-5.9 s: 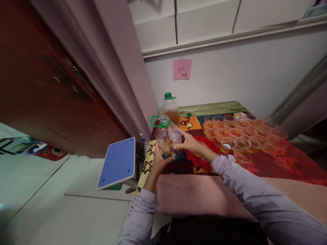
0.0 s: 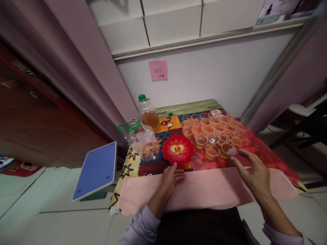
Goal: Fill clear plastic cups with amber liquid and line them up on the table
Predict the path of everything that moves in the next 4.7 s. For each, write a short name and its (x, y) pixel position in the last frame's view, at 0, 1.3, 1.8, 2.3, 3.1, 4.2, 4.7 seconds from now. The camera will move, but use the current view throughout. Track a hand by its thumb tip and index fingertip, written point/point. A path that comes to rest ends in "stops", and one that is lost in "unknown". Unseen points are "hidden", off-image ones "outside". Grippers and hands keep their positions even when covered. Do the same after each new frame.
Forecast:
left hand: (177, 161)/(178, 167) (171, 194)/(170, 170) (171, 194)/(174, 171) unknown
right hand: (234, 156)/(237, 150) (167, 211)/(168, 172) (180, 185)/(175, 159) (186, 178)/(183, 155) (200, 140)/(197, 117) (188, 161)/(190, 157) (191, 179)/(195, 185)

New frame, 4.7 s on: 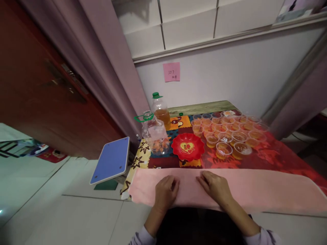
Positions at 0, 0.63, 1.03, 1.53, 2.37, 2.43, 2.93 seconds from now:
empty clear plastic jug with green handle: (155, 134) (154, 133) (167, 133) (183, 132) (185, 133) stops
left hand: (176, 181)/(175, 187) (168, 145)/(141, 142) unknown
right hand: (199, 176)/(204, 182) (199, 176)/(204, 183) (199, 175)/(204, 183) (200, 175)/(203, 182) (211, 167)/(209, 170) (224, 161)/(224, 163) (233, 151)/(245, 144)

